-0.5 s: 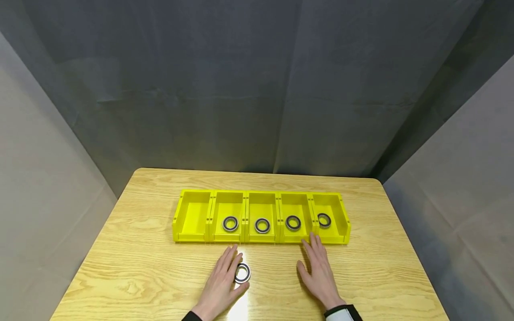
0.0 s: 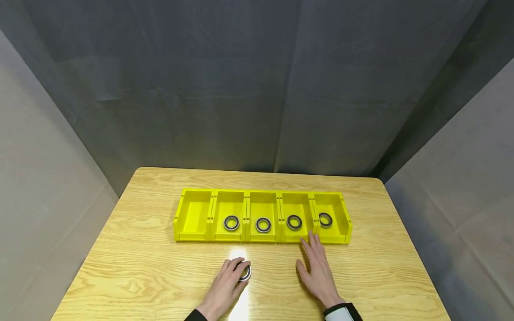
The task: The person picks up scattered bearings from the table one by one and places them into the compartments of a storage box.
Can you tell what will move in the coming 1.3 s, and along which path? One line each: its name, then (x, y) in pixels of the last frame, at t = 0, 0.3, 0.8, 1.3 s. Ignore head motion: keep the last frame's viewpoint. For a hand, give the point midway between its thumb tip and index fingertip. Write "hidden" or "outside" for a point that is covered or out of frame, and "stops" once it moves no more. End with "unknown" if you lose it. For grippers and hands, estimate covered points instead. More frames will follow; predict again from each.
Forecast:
metal ring bearing: (243, 272) (235, 263) (204, 234) (196, 227)
left hand: (250, 270) (243, 260) (211, 232) (204, 223)

